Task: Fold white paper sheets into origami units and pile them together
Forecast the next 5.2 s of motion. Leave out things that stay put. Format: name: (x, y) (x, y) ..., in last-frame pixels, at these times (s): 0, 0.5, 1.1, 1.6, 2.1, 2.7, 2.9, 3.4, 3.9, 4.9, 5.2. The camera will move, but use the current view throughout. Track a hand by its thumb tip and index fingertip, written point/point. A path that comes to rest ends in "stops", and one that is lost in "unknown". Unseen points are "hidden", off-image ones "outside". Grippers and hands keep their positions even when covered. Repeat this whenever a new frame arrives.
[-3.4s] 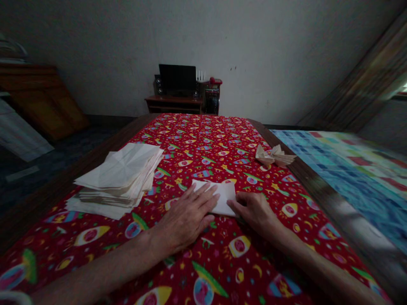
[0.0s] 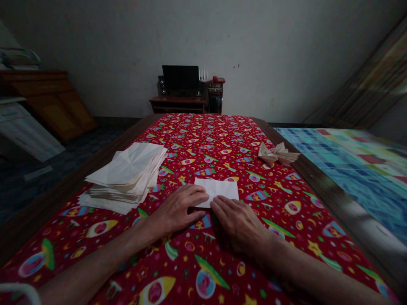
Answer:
left hand: (203, 211)/(210, 198) (197, 199)/(208, 197) (202, 211)/(206, 208) (198, 195)/(198, 199) (197, 191)/(203, 185) (201, 207)/(217, 200) (201, 207)/(217, 201) (202, 207)/(217, 200) (203, 209)/(217, 202) (202, 199)/(197, 208) (202, 202)/(195, 208)
right hand: (222, 216)/(212, 210) (226, 202)/(219, 198) (232, 207)/(225, 208) (228, 200)/(233, 210) (226, 196)/(233, 204) (225, 197)/(232, 205) (225, 197)/(233, 205) (226, 197)/(233, 204) (227, 197)/(233, 205) (227, 199)/(233, 207) (227, 200)/(232, 206)

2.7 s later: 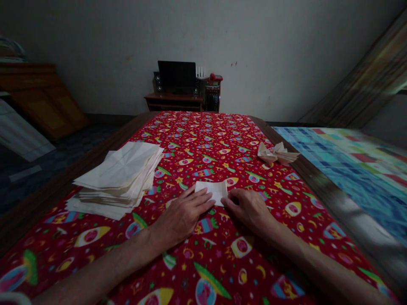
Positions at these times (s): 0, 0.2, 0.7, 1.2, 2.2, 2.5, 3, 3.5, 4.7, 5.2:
left hand: (200, 211)/(216, 203) (200, 210)/(216, 203) (201, 210)/(217, 202) (202, 212)/(217, 205) (200, 202)/(195, 211) (200, 205)/(193, 211) (191, 196)/(195, 199) (191, 195)/(197, 200) (197, 199)/(190, 206) (198, 211)/(217, 202)
right hand: (225, 199)/(232, 206) (225, 199)/(233, 207) (225, 199)/(232, 206) (226, 199)/(232, 207) (227, 202)/(233, 209) (227, 202)/(232, 208) (237, 201)/(232, 202) (243, 207)/(235, 203) (224, 196)/(231, 205) (224, 196)/(231, 205)

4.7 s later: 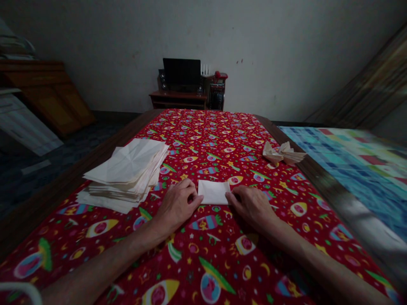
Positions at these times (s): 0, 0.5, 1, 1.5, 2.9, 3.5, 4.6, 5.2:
white folded paper sheet: (214, 192) (214, 193) (214, 192) (214, 193) (214, 193) (216, 193) (218, 195) (225, 184)
left hand: (202, 196)/(195, 203) (203, 208)/(222, 199) (204, 210)/(222, 201) (203, 210)/(222, 201) (212, 217)/(217, 196) (201, 201)/(205, 189) (210, 196)/(226, 181) (209, 183)/(210, 188)
right hand: (229, 194)/(235, 203) (229, 194)/(235, 203) (229, 194)/(234, 201) (229, 195)/(235, 201) (225, 214)/(221, 193) (231, 201)/(229, 187) (236, 197)/(235, 201) (239, 206)/(233, 204)

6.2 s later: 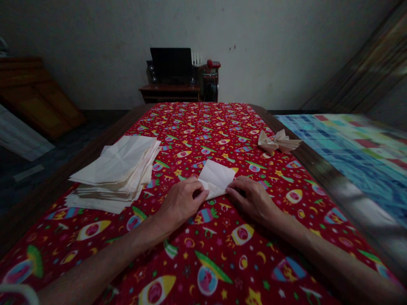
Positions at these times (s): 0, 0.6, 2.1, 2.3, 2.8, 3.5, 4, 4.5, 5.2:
white folded paper sheet: (215, 180) (216, 179) (215, 180) (215, 180) (215, 181) (213, 181) (214, 179) (221, 182) (216, 188)
left hand: (206, 191)/(202, 197) (205, 189)/(200, 194) (207, 201)/(221, 192) (207, 201)/(220, 193) (202, 206)/(221, 195) (177, 214)/(200, 205) (205, 202)/(212, 197) (200, 182)/(206, 183) (191, 203)/(209, 193)
right hand: (229, 191)/(229, 196) (228, 192)/(229, 194) (235, 206)/(227, 201) (238, 206)/(232, 204) (233, 206)/(223, 200) (230, 204)/(222, 198) (230, 179)/(227, 175) (238, 187)/(233, 170) (233, 198)/(225, 197)

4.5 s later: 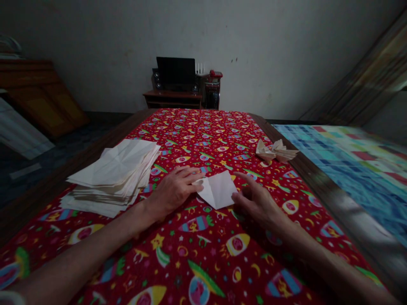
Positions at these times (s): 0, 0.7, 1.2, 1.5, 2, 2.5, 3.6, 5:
white folded paper sheet: (218, 189) (212, 195) (210, 194) (209, 193) (206, 191) (205, 189) (209, 189) (211, 188)
left hand: (197, 188)/(202, 189) (186, 209)/(205, 199) (186, 210)/(206, 202) (187, 211)/(205, 202) (187, 213)/(206, 202) (189, 214)/(210, 206) (192, 216)/(211, 205) (192, 207)/(213, 199)
right hand: (234, 194)/(230, 178) (228, 206)/(221, 205) (231, 218)/(217, 212) (222, 212)/(218, 215) (213, 192)/(218, 196) (212, 192)/(217, 195) (224, 230)/(218, 203) (218, 220)/(208, 207)

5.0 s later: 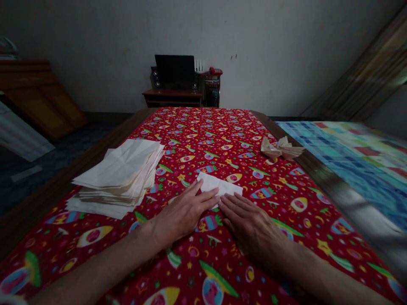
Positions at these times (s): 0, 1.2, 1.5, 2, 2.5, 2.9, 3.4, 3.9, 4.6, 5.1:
white folded paper sheet: (218, 187) (215, 189) (215, 189) (217, 191) (221, 197) stops
left hand: (199, 207)/(221, 199) (194, 193)/(207, 190) (198, 191)/(206, 191) (204, 193)/(206, 192) (209, 198)/(206, 198) (202, 191)/(204, 178) (200, 192)/(202, 183) (200, 192)/(199, 186) (199, 189)/(196, 191) (197, 191)/(196, 196)
right hand: (228, 220)/(217, 206) (231, 207)/(222, 209) (232, 208)/(225, 209) (238, 205)/(228, 200) (232, 207)/(233, 207) (236, 195)/(236, 185) (235, 194)/(236, 185) (235, 192)/(239, 190) (240, 192)/(241, 195) (241, 196)/(241, 199)

